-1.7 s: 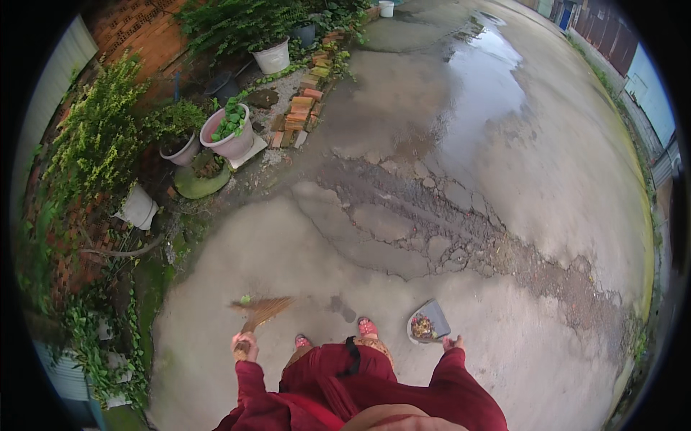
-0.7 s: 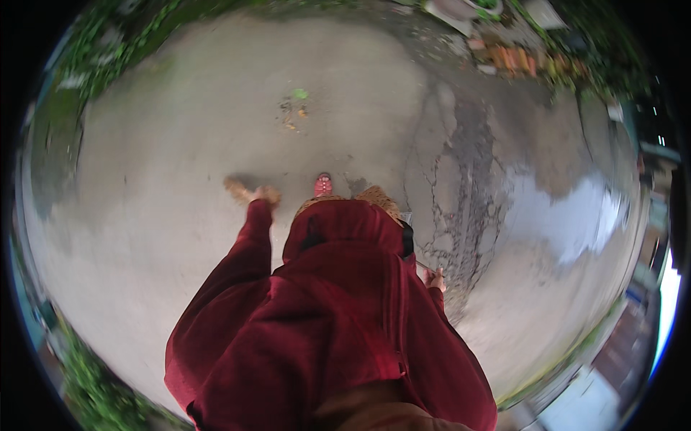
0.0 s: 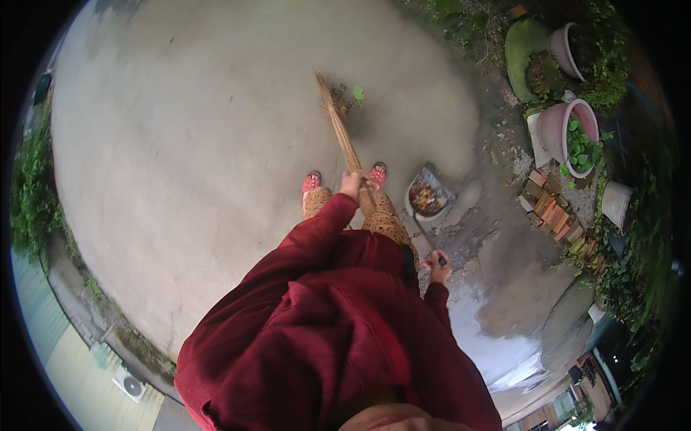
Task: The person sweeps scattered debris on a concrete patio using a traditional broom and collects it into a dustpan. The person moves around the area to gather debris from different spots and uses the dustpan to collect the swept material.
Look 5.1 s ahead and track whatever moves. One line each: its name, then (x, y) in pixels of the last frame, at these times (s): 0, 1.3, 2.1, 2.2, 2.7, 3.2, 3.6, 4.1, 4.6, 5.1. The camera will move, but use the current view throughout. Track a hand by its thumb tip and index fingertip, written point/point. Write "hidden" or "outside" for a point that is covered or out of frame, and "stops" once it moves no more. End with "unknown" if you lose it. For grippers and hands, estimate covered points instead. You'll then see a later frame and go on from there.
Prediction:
straw broom: (344, 142) (347, 145) (373, 149) (359, 142) (345, 90) (396, 148) (295, 142) (382, 152) (229, 224) (177, 231)
gray long-handled dustpan: (429, 195) (396, 119) (410, 121) (412, 121) (427, 137) (431, 144) (422, 143) (416, 146) (397, 146) (321, 94)
left hand: (365, 176)/(364, 175) (361, 209)/(343, 190) (362, 213)/(359, 194) (350, 206)/(346, 190) (341, 142)/(334, 127) (357, 193)/(356, 175) (309, 192)/(296, 178) (374, 205)/(367, 184) (259, 246)/(261, 246) (171, 222)/(173, 222)
right hand: (435, 254)/(436, 252) (436, 134)/(436, 132) (441, 131)/(443, 129) (449, 140)/(450, 138) (458, 169)/(459, 168) (455, 162)/(457, 162) (454, 165)/(456, 162) (463, 155)/(462, 160) (456, 136)/(458, 141) (327, 47)/(335, 57)

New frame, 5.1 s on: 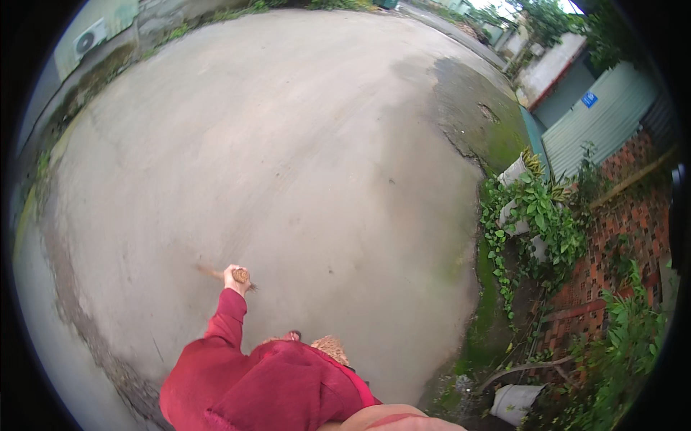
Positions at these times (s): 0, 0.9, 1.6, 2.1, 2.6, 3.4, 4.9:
straw broom: (225, 275) (263, 169) (330, 62) (320, 42) (347, 28) (364, 18) (382, 10)
gray long-handled dustpan: (365, 384) (412, 217) (402, 127) (403, 102) (404, 80) (408, 60) (412, 38)
left hand: (234, 266)/(233, 268) (257, 168)/(258, 166) (314, 55)/(315, 57) (317, 34)/(316, 34) (339, 21)/(338, 22) (361, 14)/(361, 15) (378, 5)/(378, 5)
right hand: (403, 383)/(396, 385) (453, 241)/(444, 245) (439, 132)/(434, 138) (431, 105)/(427, 109) (423, 83)/(418, 87) (422, 62)/(418, 64) (422, 39)/(419, 40)

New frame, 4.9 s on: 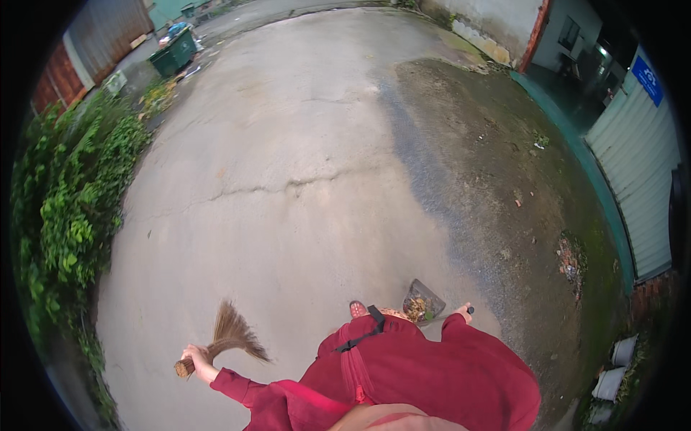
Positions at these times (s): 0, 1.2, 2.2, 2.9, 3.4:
straw broom: (225, 338) (251, 70) (311, 23) (348, 12) (368, 14)
gray long-handled dustpan: (421, 304) (366, 117) (355, 59) (371, 30) (383, 29)
left hand: (192, 355)/(192, 352) (239, 77)/(244, 77) (304, 26)/(305, 27) (338, 14)/(338, 14) (361, 14)/(360, 14)
right hand: (470, 304)/(462, 314) (395, 114)/(391, 121) (373, 55)/(371, 58) (382, 27)/(381, 30) (392, 25)/(390, 27)

